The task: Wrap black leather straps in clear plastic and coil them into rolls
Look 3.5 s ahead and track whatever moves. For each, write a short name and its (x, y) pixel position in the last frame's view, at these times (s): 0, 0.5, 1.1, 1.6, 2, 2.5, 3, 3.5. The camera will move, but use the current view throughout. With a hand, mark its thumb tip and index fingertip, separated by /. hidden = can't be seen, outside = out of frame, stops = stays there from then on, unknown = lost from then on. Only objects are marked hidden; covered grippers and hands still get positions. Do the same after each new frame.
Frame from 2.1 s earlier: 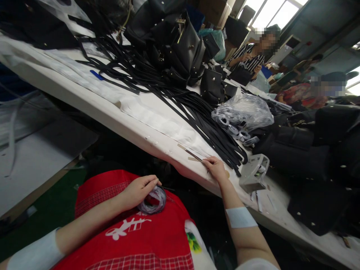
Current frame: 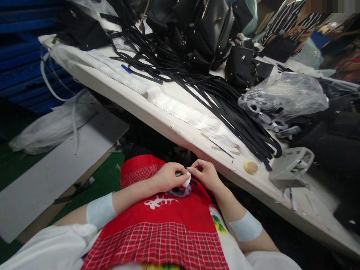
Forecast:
coiled plastic-wrapped strap: (181, 187) (185, 181) (184, 178) (195, 170) (201, 169) (199, 168) (196, 165) (192, 161)
white paper strip: (187, 179) (188, 177) (185, 177) (200, 167) (204, 167) (202, 166) (195, 160) (192, 156)
small piece of clear tape: hidden hidden hidden hidden hidden (293, 191) (197, 162) (192, 159)
left hand: (189, 176)/(187, 180) (186, 179)/(185, 181) (191, 182)/(187, 176) (203, 164)/(202, 166) (207, 165)/(206, 165) (207, 162)/(205, 163) (199, 160)/(198, 158) (193, 155)/(193, 156)
right hand: (190, 166)/(193, 172) (189, 169)/(187, 170) (190, 175)/(187, 175) (216, 175)/(210, 166) (312, 174)/(304, 178) (291, 187)/(285, 193) (200, 164)/(200, 169) (192, 160)/(196, 169)

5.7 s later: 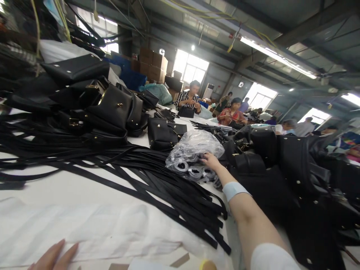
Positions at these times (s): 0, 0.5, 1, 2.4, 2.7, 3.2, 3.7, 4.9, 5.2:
clear plastic bag of coiled straps: (195, 151) (195, 151) (198, 154) (200, 159) (199, 160) (198, 162) (195, 161) (195, 173) (195, 173)
right hand: (204, 159)/(203, 158) (204, 180)/(206, 180) (216, 157)/(214, 158) (229, 165)/(231, 169) (225, 175)/(226, 181) (209, 170)/(214, 170) (191, 186)/(195, 181) (211, 269)/(212, 259) outside/(209, 269)

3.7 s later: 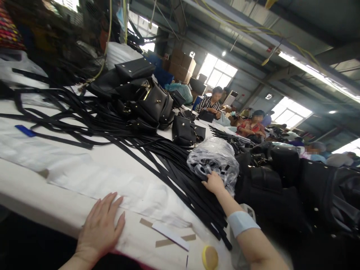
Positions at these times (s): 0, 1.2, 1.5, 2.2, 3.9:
clear plastic bag of coiled straps: (213, 162) (215, 172) stops
left hand: (124, 213)/(124, 198) outside/(81, 251) outside/(99, 250) outside unknown
right hand: (205, 182)/(209, 180) (216, 249)/(217, 244) (211, 265)/(212, 252) (186, 204)/(184, 197) outside

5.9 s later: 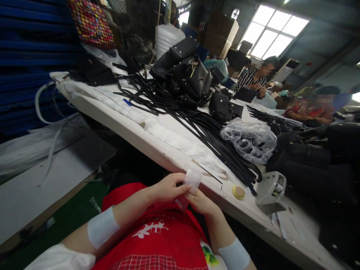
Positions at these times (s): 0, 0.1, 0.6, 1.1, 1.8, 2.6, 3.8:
clear plastic sleeve: (191, 182) (191, 181) (187, 178) (184, 183) (189, 181) (200, 181) (181, 175)
left hand: (191, 185)/(192, 187) (192, 182)/(192, 190) (192, 180)/(190, 183) (187, 175)/(183, 185) (186, 179)/(193, 183) (201, 188)/(198, 196) (188, 188)/(182, 200)
right hand: (181, 189)/(172, 193) (182, 188)/(175, 186) (192, 179)/(191, 179) (191, 184)/(192, 187) (193, 179)/(193, 182) (237, 191)/(239, 186) (185, 187)/(186, 190)

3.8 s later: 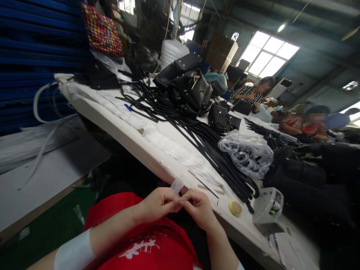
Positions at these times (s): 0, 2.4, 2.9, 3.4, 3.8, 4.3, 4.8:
clear plastic sleeve: (177, 187) hidden (175, 158) (188, 188) (162, 191) (173, 219) (174, 209)
black leather strap: hidden (167, 119) (181, 124) (198, 154) (187, 155) (195, 180) hidden
right hand: (181, 202)/(181, 205) (172, 119)/(170, 117) (192, 119)/(190, 117) (198, 144)/(193, 148) (205, 154)/(218, 144) (169, 192)/(166, 198) unknown

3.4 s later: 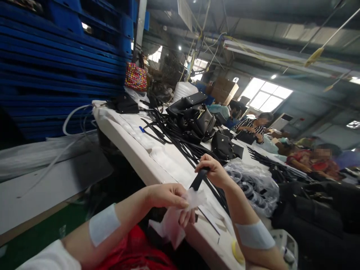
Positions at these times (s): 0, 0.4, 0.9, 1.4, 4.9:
clear plastic sleeve: (188, 206) (164, 211) (170, 246) (172, 236) (167, 206)
black leather strap: (200, 178) (189, 179) (195, 205) hidden (185, 193)
left hand: (189, 203)/(179, 223) (165, 222)/(151, 238) (164, 263)/outside (167, 254)/(155, 266) (166, 208)/(174, 200)
right hand: (200, 169)/(196, 172) (207, 180)/(220, 171) (170, 215)/(166, 221) unknown

